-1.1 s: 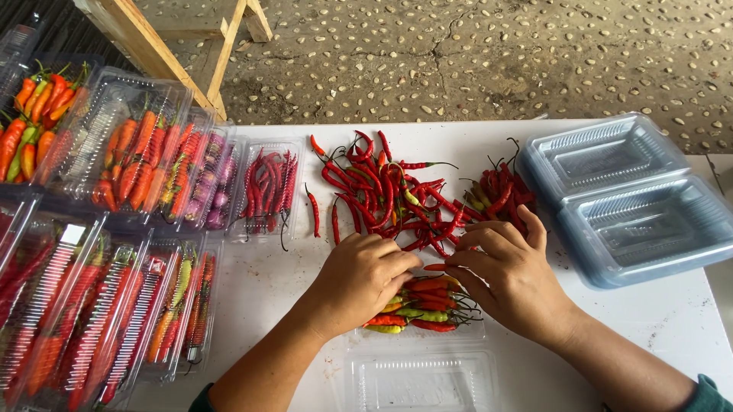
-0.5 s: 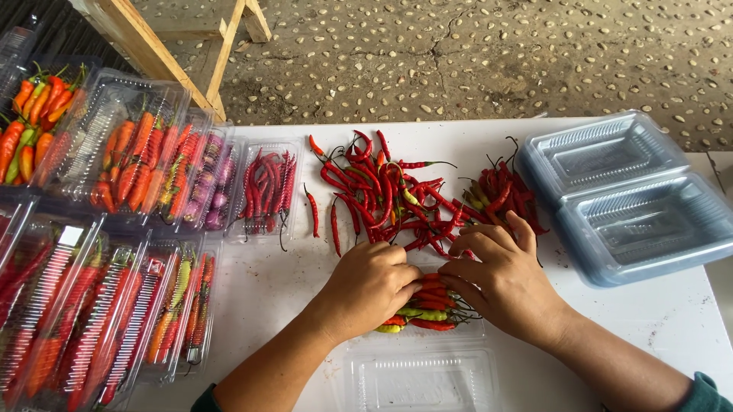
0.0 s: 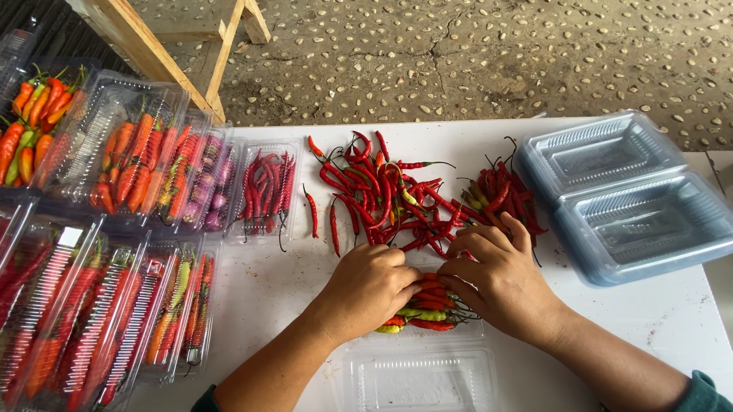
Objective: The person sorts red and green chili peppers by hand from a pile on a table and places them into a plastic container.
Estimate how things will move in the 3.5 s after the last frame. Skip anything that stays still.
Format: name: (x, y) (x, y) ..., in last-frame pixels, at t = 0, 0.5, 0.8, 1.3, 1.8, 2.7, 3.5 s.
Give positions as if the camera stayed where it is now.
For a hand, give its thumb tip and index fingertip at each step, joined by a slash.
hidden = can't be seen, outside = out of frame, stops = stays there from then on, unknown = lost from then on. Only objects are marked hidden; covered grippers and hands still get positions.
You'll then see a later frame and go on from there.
left hand: (422, 287)/(407, 288) (422, 287)/(410, 288) (422, 285)/(408, 287) (425, 284)/(415, 284) (391, 242)/(395, 244) (366, 221)/(366, 221) (378, 226)/(381, 218)
right hand: (445, 280)/(445, 273) (443, 279)/(444, 273) (442, 279)/(445, 273) (443, 276)/(445, 273) (459, 249)/(475, 247) (466, 240)/(469, 231) (465, 244)/(461, 236)

